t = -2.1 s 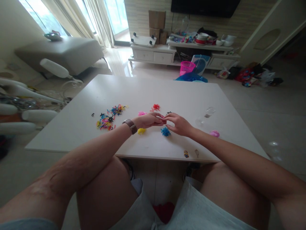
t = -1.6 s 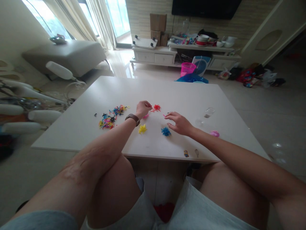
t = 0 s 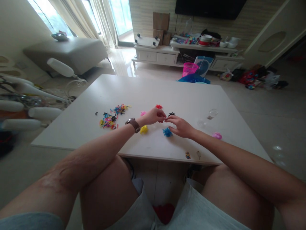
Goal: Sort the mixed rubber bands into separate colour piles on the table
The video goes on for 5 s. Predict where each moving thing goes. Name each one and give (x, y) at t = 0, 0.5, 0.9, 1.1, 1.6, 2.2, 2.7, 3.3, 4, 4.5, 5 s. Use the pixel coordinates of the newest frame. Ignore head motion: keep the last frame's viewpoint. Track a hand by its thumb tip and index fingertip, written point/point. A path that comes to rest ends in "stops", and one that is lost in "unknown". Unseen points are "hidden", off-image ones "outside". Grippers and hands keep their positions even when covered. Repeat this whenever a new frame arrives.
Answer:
pink rubber band: (164, 120) (146, 111) (143, 114) hidden hidden hidden hidden hidden hidden hidden hidden
black rubber band: hidden hidden hidden hidden hidden hidden hidden hidden hidden (145, 112) (167, 120)
left hand: (167, 120)/(166, 120) (148, 110)/(148, 111) (143, 114)/(144, 114) (148, 119)/(151, 113) (146, 119)/(148, 115) (120, 114)/(121, 110) (119, 116)/(120, 115) (121, 112)/(119, 112) (123, 112)/(124, 109) (145, 114)/(143, 111) (169, 124)/(167, 120)

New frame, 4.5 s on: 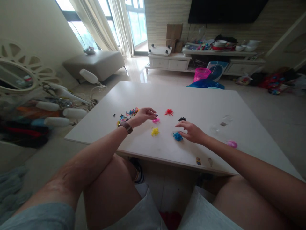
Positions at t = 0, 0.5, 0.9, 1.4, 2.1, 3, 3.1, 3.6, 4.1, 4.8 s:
black rubber band: (157, 116) (178, 124) (188, 120) (186, 121) hidden hidden hidden hidden hidden hidden
blue rubber band: hidden hidden (175, 125) (176, 126) (177, 127) (174, 128) (174, 128) (173, 129) (175, 132) hidden
left hand: (157, 118)/(155, 114) (180, 128)/(178, 124) (178, 125)/(174, 123) (179, 126)/(175, 123) (179, 130)/(177, 125) (156, 118)/(155, 115) (156, 118)/(154, 115) (171, 131)/(172, 126) (172, 133)/(176, 129) (159, 122)/(160, 119)
right hand: (179, 132)/(175, 129) (178, 127)/(178, 126) (187, 120)/(188, 120) (188, 121)/(186, 119) (178, 128)/(178, 129) (183, 128)/(179, 127) (183, 129)/(179, 128) (178, 131)/(175, 128) (179, 133)/(177, 134) (176, 143)/(172, 137)

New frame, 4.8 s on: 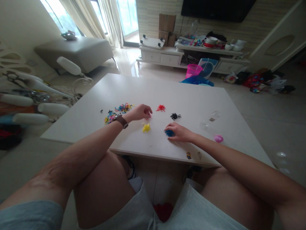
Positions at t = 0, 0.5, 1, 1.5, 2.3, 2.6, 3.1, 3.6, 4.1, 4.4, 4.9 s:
black rubber band: hidden hidden hidden hidden hidden (143, 113) (160, 119) (164, 120) stops
left hand: (151, 118)/(151, 115) (136, 113)/(136, 111) (120, 109)/(118, 107) (123, 115)/(126, 112) (128, 113)/(128, 113) (142, 114)/(142, 114) (160, 121)/(159, 121) (164, 121)/(164, 121) stops
right hand: (168, 139)/(164, 133) (178, 119)/(179, 115) (179, 122)/(178, 116) (180, 124)/(177, 116) (180, 124)/(176, 116) (175, 124)/(171, 118) (168, 132)/(160, 124) (169, 130)/(162, 122) (169, 129)/(163, 122) stops

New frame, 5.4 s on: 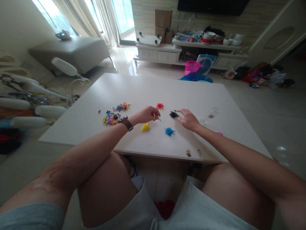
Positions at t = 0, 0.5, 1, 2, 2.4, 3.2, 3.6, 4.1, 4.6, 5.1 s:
blue rubber band: (160, 119) (159, 119) (160, 120) (165, 124) (167, 125) (170, 128) hidden hidden hidden hidden
left hand: (158, 119)/(160, 118) (158, 119)/(160, 118) (159, 119)/(161, 118) (151, 119)/(151, 119) (147, 125)/(148, 125) (148, 125)/(148, 124) (148, 125)/(149, 125) (124, 103)/(124, 102) (117, 118)/(116, 115) (117, 114)/(117, 112)
right hand: (178, 118)/(175, 112) (176, 121)/(172, 115) (167, 129)/(159, 123) (168, 127)/(164, 127) (169, 127)/(169, 128) (172, 129)/(170, 129) (172, 133)/(165, 130) (172, 132)/(167, 128) stops

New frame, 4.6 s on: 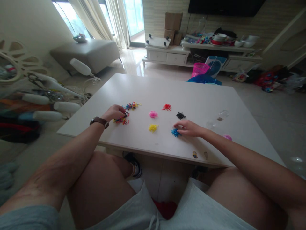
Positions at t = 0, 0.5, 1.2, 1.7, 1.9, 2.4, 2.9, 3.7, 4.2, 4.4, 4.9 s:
black rubber band: hidden hidden hidden (132, 120) (132, 120) (132, 120) (133, 119) (161, 123) (171, 121) (178, 117) hidden
red rubber band: hidden hidden hidden hidden hidden hidden hidden hidden hidden (168, 116) (165, 107)
left hand: (125, 116)/(125, 114) (126, 112)/(126, 110) (131, 120)/(131, 118) (128, 121)/(127, 120) (129, 122)/(128, 123) (131, 119)/(131, 119) (131, 121)/(131, 120) (160, 123)/(160, 123) (170, 122)/(171, 122) (167, 118)/(168, 118) (167, 109)/(165, 107)
right hand: (178, 131)/(174, 128) (178, 131)/(174, 128) (179, 131)/(174, 129) (178, 131)/(174, 129) (179, 131)/(174, 130) (178, 131)/(175, 131) (178, 132)/(175, 131) (172, 134)/(164, 124) (175, 128)/(170, 125) (181, 122)/(177, 118) (184, 122)/(180, 117)

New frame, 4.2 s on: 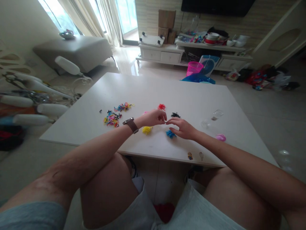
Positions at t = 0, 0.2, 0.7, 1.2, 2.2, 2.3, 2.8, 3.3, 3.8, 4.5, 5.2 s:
black rubber band: (166, 122) (173, 117) hidden hidden hidden hidden hidden hidden hidden hidden hidden
red rubber band: hidden (163, 116) (160, 107) hidden hidden hidden hidden hidden hidden hidden hidden
left hand: (165, 123)/(166, 122) (162, 119)/(163, 118) (162, 109)/(160, 107) (155, 100)/(153, 97) (117, 117)/(119, 114) (117, 117)/(119, 115) (119, 116)/(119, 116) (116, 117)/(115, 115) (114, 118)/(117, 116) (115, 115)/(117, 113) (117, 116)/(118, 113)
right hand: (170, 128)/(165, 126) (176, 122)/(173, 119) (179, 122)/(175, 117) (183, 122)/(179, 118) (186, 121)/(182, 116) (185, 121)/(182, 116) (185, 121)/(182, 117) (185, 121)/(182, 118) (184, 122)/(182, 119) stops

